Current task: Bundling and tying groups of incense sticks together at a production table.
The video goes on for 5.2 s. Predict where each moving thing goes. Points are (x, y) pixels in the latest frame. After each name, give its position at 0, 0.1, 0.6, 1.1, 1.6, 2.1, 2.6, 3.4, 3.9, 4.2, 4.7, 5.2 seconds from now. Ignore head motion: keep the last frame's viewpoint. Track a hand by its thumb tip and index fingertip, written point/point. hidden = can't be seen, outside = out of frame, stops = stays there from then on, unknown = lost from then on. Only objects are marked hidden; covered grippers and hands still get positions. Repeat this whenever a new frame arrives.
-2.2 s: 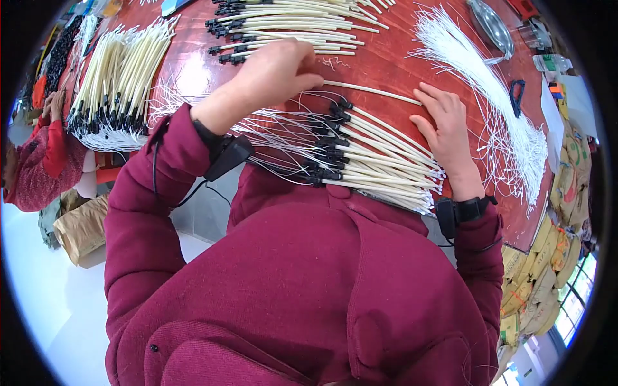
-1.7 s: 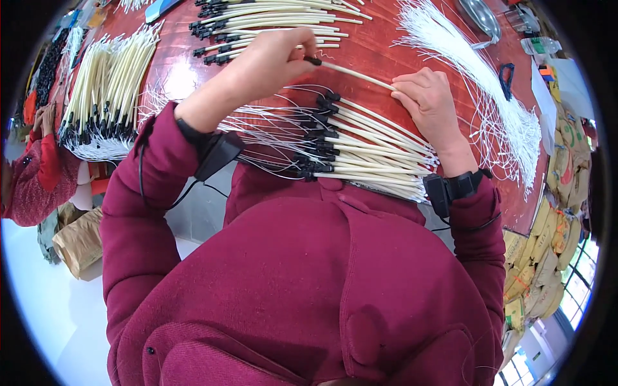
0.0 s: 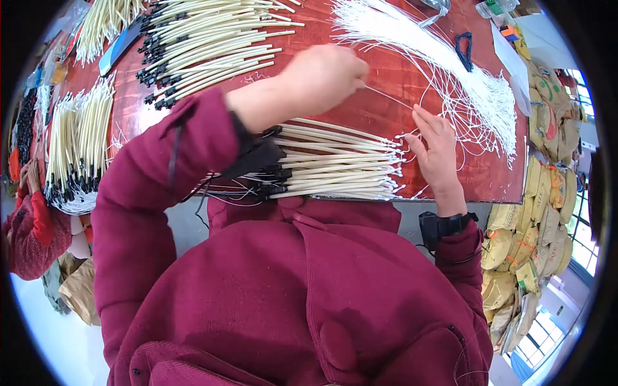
cream tube with black tip: hidden hidden hidden hidden hidden hidden (202, 58) (168, 128) (164, 125) (165, 122) (218, 96) (302, 90)
thin white string: (388, 96) (367, 85) (312, 90) (310, 86) (307, 93) (305, 93) (305, 93) (299, 90) (296, 89) (296, 90) (314, 93) (361, 107)
left hand: (359, 81)/(353, 74) (307, 73)/(303, 72) (268, 91)/(262, 90) (236, 88)/(231, 94) (228, 101)/(219, 103) (245, 38)/(247, 33) (244, 48)/(244, 44) (203, 113)/(206, 105) (199, 108)/(202, 100) (200, 106)/(203, 96) (266, 96)/(270, 92) (262, 79)/(248, 71)
right hand: (405, 140)/(412, 115) (415, 133)/(422, 110) (363, 116)/(365, 78) (394, 122)/(393, 91) unknown

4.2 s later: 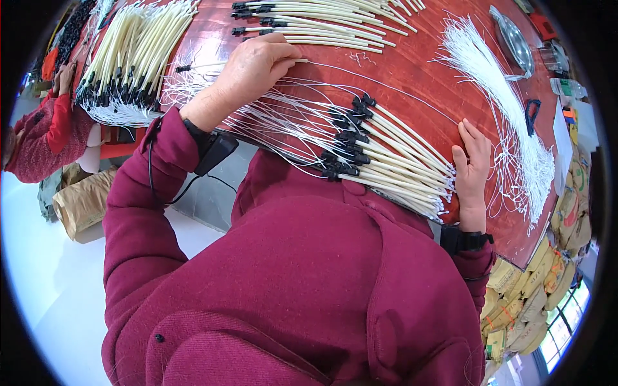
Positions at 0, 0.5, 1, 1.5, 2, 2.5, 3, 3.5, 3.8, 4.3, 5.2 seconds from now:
cream tube with black tip: (241, 62) (307, 58) (392, 87) (382, 79) (409, 128) stops
thin white string: (386, 85) (403, 95) (439, 127) (327, 56) (278, 75) (310, 80) hidden hidden hidden hidden hidden
thin white string: hidden hidden hidden hidden hidden hidden (473, 114) (434, 103) (417, 93) (399, 90) (397, 85)
left hand: (292, 59)/(298, 51) (359, 79)/(363, 77) (367, 61)/(356, 48) (320, 51)/(313, 47) (147, 57)/(141, 61) (340, 26)/(335, 16) (466, 101)/(469, 96) (395, 84)/(390, 79) (357, 67)/(350, 66) (347, 67)/(338, 65) (330, 62)/(323, 65)
right hand: (451, 145)/(460, 124) (441, 144)/(448, 117) (445, 131)/(457, 106) (432, 111)/(436, 109) (448, 186)/(454, 184) (472, 126)/(484, 112) (468, 136)/(477, 124) (461, 144)/(467, 126) (468, 144)/(473, 128) (446, 143)/(456, 108) (449, 147)/(462, 111)

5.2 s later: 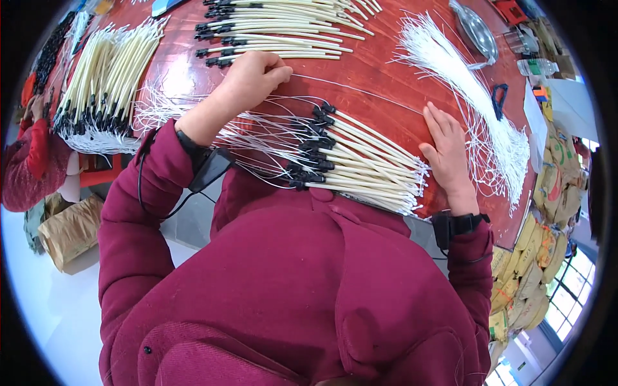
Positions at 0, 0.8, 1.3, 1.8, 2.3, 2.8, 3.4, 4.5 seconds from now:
cream tube with black tip: hidden hidden (237, 32) (209, 77) (216, 66) (226, 65) (354, 91) (351, 87)
thin white string: (357, 90) (354, 95) (354, 95) (355, 90) (354, 89) (357, 90) (419, 112) (412, 125)
left hand: (290, 75)/(284, 79) (300, 38)/(293, 32) (291, 37)/(292, 33) (258, 79)/(262, 74) (266, 72)/(271, 67) (274, 72)/(281, 67) (387, 126)/(386, 120) (374, 103)/(381, 98)
right hand: (416, 143)/(426, 107) (420, 147)/(430, 111) (420, 145)/(430, 112) (417, 143)/(431, 110) (413, 143)/(429, 110) (414, 142)/(430, 110) (411, 144)/(428, 109) (422, 145)/(420, 122)

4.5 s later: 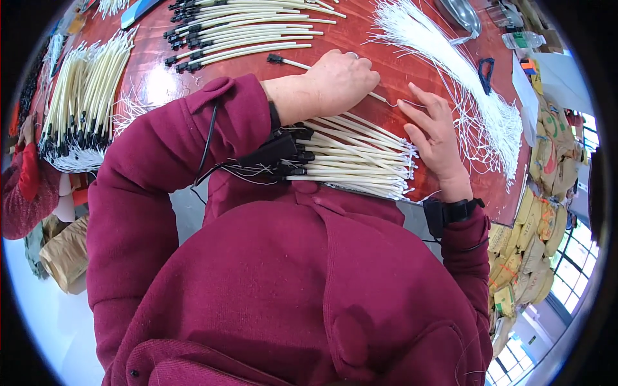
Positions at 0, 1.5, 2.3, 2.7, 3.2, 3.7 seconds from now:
cream tube with black tip: (326, 73) (327, 75) (331, 77) (332, 77) (333, 77) (340, 79)
left hand: (352, 87)/(359, 81) (381, 99)/(383, 88) (379, 97)/(384, 91) (378, 98)/(384, 92) (377, 98)/(384, 92) (388, 101)/(389, 92)

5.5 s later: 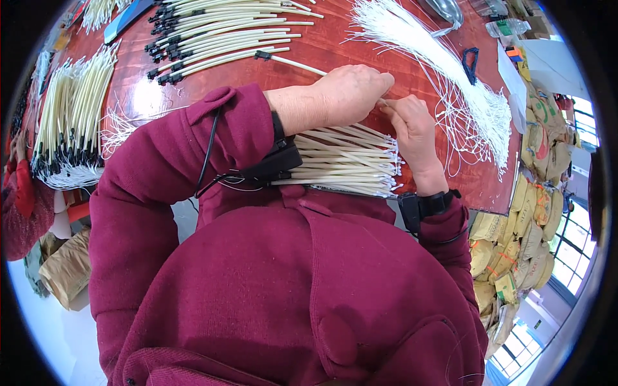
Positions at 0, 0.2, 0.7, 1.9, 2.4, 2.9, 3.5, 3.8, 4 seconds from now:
cream tube with black tip: (320, 72) (322, 70) (329, 72) (319, 75) (326, 126) hidden hidden hidden hidden
thin white string: (381, 102) (383, 101) hidden (377, 109) (174, 124) hidden hidden hidden hidden
left hand: (378, 100)/(374, 91) (378, 102)/(374, 92) (374, 106)/(380, 96) (250, 59)/(250, 47) (59, 116)/(65, 107) (72, 133)/(66, 126) (377, 46)/(376, 42) (375, 51)/(377, 47) (377, 45)/(378, 41)
right hand: (387, 111)/(384, 103) (385, 111)/(381, 104) (384, 111)/(383, 105) (381, 111)/(375, 111) (398, 153)/(397, 146) (406, 154)/(405, 129) (415, 101)/(421, 78) (408, 103)/(414, 79) (402, 101)/(407, 76)

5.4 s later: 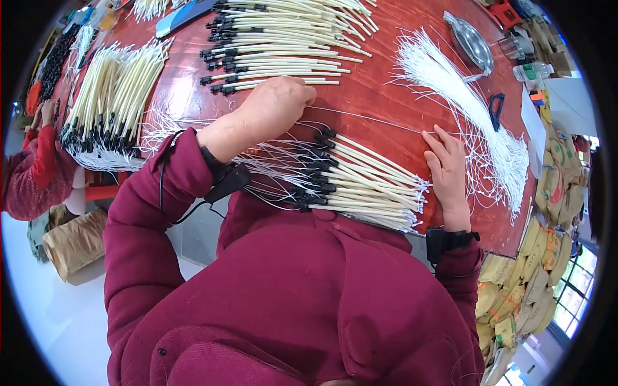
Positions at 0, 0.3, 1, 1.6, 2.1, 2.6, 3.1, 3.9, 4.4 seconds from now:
cream tube with black tip: hidden hidden (263, 81) (233, 120) (244, 111) (349, 105) (362, 103) (359, 123) (362, 146)
thin white string: (365, 118) (361, 117) (361, 117) (361, 115) (365, 116) (405, 134) hidden hidden (240, 115)
left hand: (301, 104)/(304, 99) (306, 87)/(307, 81) (293, 82)/(292, 75) (261, 114)/(260, 109) (274, 104)/(274, 98) (380, 128)/(383, 118) (337, 97)/(332, 91) (329, 124)/(321, 113) (149, 115)/(144, 111)
right hand: (429, 152)/(428, 133) (430, 150)/(428, 134) (432, 150)/(429, 135) (431, 149)/(428, 134) (430, 149)/(428, 134) (416, 156)/(418, 132) (402, 125)/(400, 104) (394, 135)/(397, 131) (396, 176)/(400, 171)

